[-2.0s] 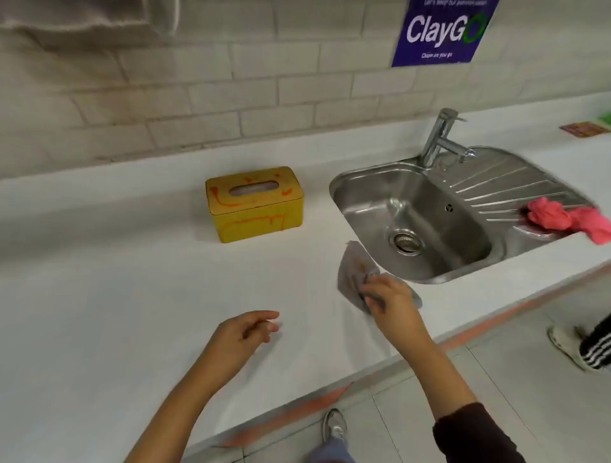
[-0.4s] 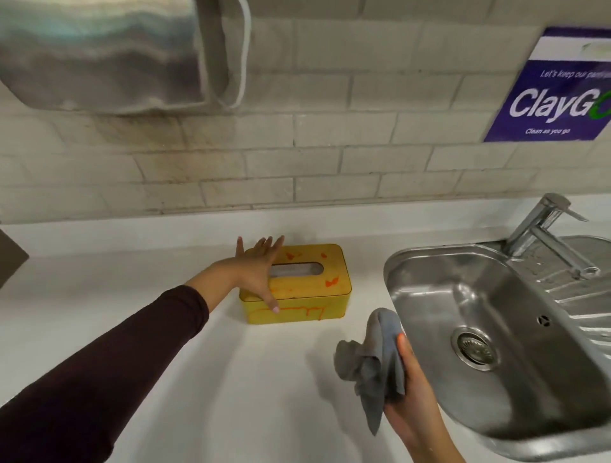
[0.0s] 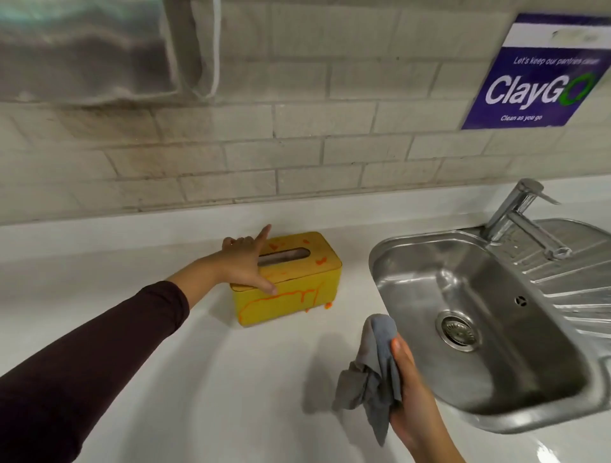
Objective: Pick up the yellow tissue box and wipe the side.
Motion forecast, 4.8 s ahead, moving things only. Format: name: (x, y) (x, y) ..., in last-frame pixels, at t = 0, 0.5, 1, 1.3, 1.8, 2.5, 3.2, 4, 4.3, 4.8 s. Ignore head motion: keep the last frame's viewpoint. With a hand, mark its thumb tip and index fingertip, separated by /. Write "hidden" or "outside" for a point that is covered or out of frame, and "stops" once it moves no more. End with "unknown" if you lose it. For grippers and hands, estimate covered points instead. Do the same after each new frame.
yellow tissue box: (287, 280) (292, 398) (295, 447) (299, 455) (297, 457) (301, 442) stops
gray cleaning cloth: (372, 375) (411, 418) (370, 382) (340, 400) (350, 389) (331, 391) (310, 409) (293, 451) (304, 428) (298, 438)
left hand: (278, 293)/(271, 226) (280, 377)/(263, 315) (281, 421)/(256, 346) (279, 436)/(258, 347) (283, 442)/(260, 350) (277, 424)/(257, 353) (276, 433)/(256, 349) (276, 427)/(252, 352) stops
right hand: (391, 342)/(367, 330) (413, 395)/(416, 369) (377, 397)/(367, 362) (344, 415)/(334, 370) (358, 390)/(350, 353) (332, 402)/(328, 368) (314, 412)/(305, 377) (301, 457)/(289, 428) (312, 427)/(300, 398) (304, 444)/(296, 418)

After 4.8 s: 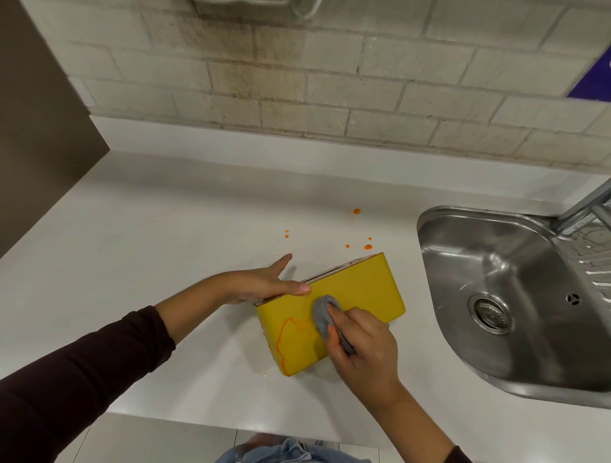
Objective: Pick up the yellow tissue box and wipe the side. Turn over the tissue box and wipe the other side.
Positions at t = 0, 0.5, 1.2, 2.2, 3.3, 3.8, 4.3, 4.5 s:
yellow tissue box: (330, 312) (330, 312) (332, 310) (332, 323) (328, 289) (310, 297) stops
gray cleaning cloth: (326, 316) (297, 332) (278, 345) (410, 361) (366, 366) (402, 305) (364, 273) (361, 275)
left hand: (313, 291)/(297, 256) (312, 296)/(296, 256) (313, 293)/(296, 258) (323, 314)/(326, 272) (331, 250)/(317, 261) (286, 289)/(290, 275) stops
right hand: (330, 319)/(327, 304) (300, 339)/(295, 320) (278, 354)/(270, 339) (424, 318)/(415, 332) (388, 334)/(365, 325) (435, 250)/(409, 255) (370, 261)/(363, 246) (338, 300)/(355, 249)

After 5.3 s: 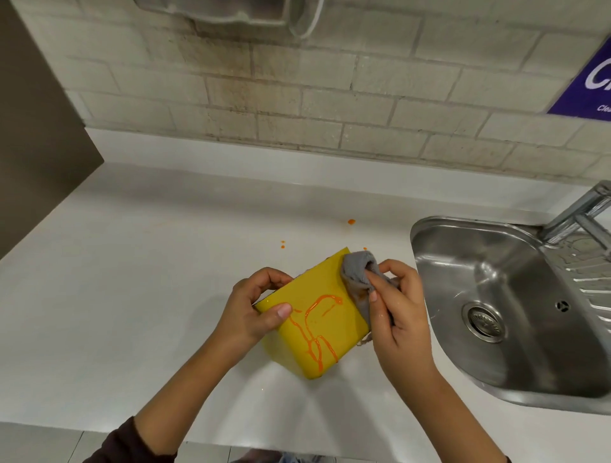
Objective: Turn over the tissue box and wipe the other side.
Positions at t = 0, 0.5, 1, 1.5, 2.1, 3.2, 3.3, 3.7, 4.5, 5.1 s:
yellow tissue box: (313, 315) (305, 306) (308, 311) (307, 310) (308, 310) (310, 305) (309, 303) (304, 297) (309, 294) (331, 308)
gray cleaning cloth: (360, 278) (342, 282) (335, 288) (324, 299) (327, 300) (317, 360) (332, 372) (389, 327) (391, 334) (408, 332)
left hand: (289, 307)/(292, 285) (281, 298)/(284, 280) (290, 309)/(290, 283) (290, 313)/(289, 283) (284, 313)/(288, 283) (281, 299)/(284, 280) (282, 300)/(283, 279) (281, 300)/(276, 279) (281, 299)/(283, 281) (300, 333)/(303, 286)
right hand: (375, 286)/(361, 264) (352, 294)/(345, 271) (352, 296)/(340, 279) (348, 304)/(330, 286) (351, 302)/(331, 286) (349, 341)/(305, 350) (365, 352)/(322, 362) (401, 289)/(387, 263) (398, 307)/(391, 275) (408, 338)/(396, 298)

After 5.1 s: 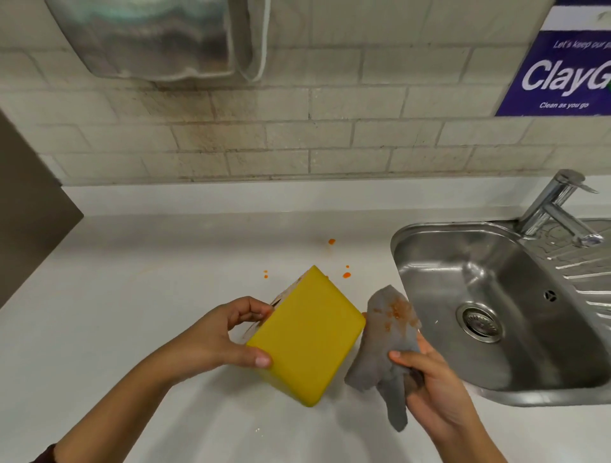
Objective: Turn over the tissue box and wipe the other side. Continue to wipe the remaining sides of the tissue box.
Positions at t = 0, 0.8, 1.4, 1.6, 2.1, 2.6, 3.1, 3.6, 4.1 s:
yellow tissue box: (304, 336) (260, 358) (264, 363) (270, 365) (268, 362) (262, 362) (258, 374) (267, 361) (266, 362)
gray cleaning cloth: (388, 348) (348, 367) (352, 363) (354, 316) (326, 305) (304, 308) (312, 309) (315, 302) (317, 306)
left hand: (270, 368)/(277, 317) (236, 330)/(263, 332) (238, 388)/(249, 338) (237, 384)/(253, 343) (236, 381)/(255, 338) (232, 375)/(254, 338) (230, 385)/(251, 345) (235, 374)/(253, 339) (234, 374)/(255, 337)
right hand: (386, 356)/(373, 315) (345, 372)/(333, 325) (349, 363)/(345, 329) (352, 319)/(356, 283) (326, 308)/(320, 291) (315, 320)/(303, 301) (315, 314)/(312, 291) (321, 313)/(312, 299) (325, 311)/(319, 284)

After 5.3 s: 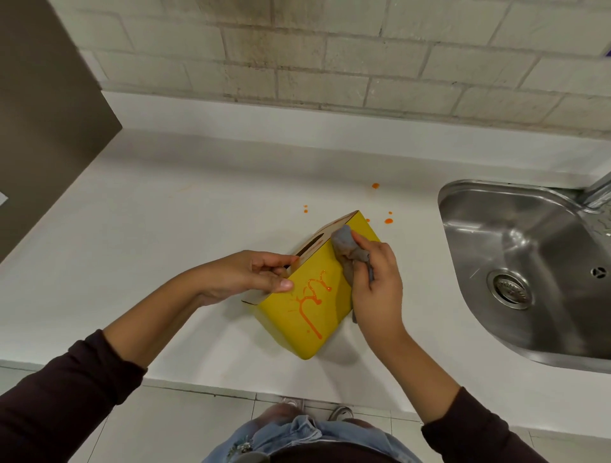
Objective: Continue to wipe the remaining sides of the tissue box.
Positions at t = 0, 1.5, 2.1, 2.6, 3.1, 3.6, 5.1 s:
yellow tissue box: (313, 286) (313, 282) (316, 282) (318, 282) (314, 287) (313, 286) (328, 267)
gray cleaning cloth: (349, 250) (309, 295) (312, 292) (311, 340) (363, 307) (378, 304) (450, 328)
left hand: (296, 293)/(302, 260) (290, 279)/(297, 261) (293, 276)/(298, 262) (294, 277)/(299, 262) (297, 281)/(301, 261) (299, 290)/(301, 263) (289, 285)/(307, 255)
right hand: (361, 258)/(355, 231) (332, 305)/(309, 273) (333, 303)/(311, 270) (340, 337)/(301, 321) (374, 288)/(375, 263) (387, 303)/(401, 274) (468, 294)/(442, 270)

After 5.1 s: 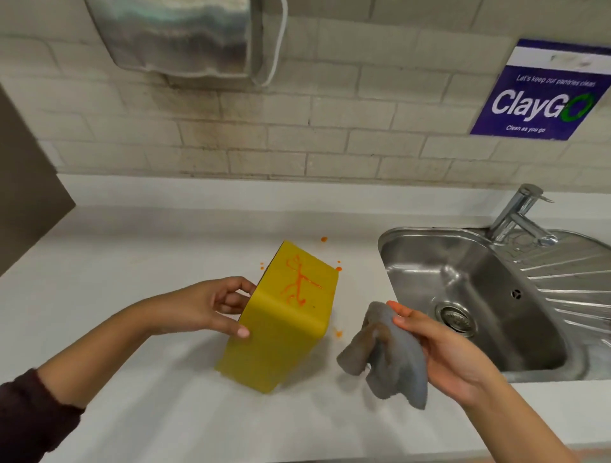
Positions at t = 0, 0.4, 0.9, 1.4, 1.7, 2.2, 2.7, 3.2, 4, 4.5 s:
yellow tissue box: (279, 316) (271, 321) (276, 319) (287, 330) (281, 326) (282, 324) (278, 323) (281, 327) stops
gray cleaning cloth: (388, 355) (393, 363) (367, 333) (350, 314) (332, 312) (333, 288) (321, 296) (315, 308) (313, 289) (323, 299)
left hand: (243, 338)/(259, 307) (242, 347)/(256, 307) (243, 346)/(258, 308) (278, 330)/(280, 309) (272, 326)/(276, 306) (266, 323)/(275, 302) (260, 322)/(271, 300) (268, 328)/(277, 305) stops
right hand: (395, 322)/(376, 305) (393, 330)/(368, 318) (394, 299)/(366, 309) (352, 264)/(337, 243) (327, 280)/(324, 262) (337, 277)/(338, 250) (330, 292)/(319, 269) (329, 303)/(316, 280) (323, 281)/(312, 257) (334, 294)/(318, 279)

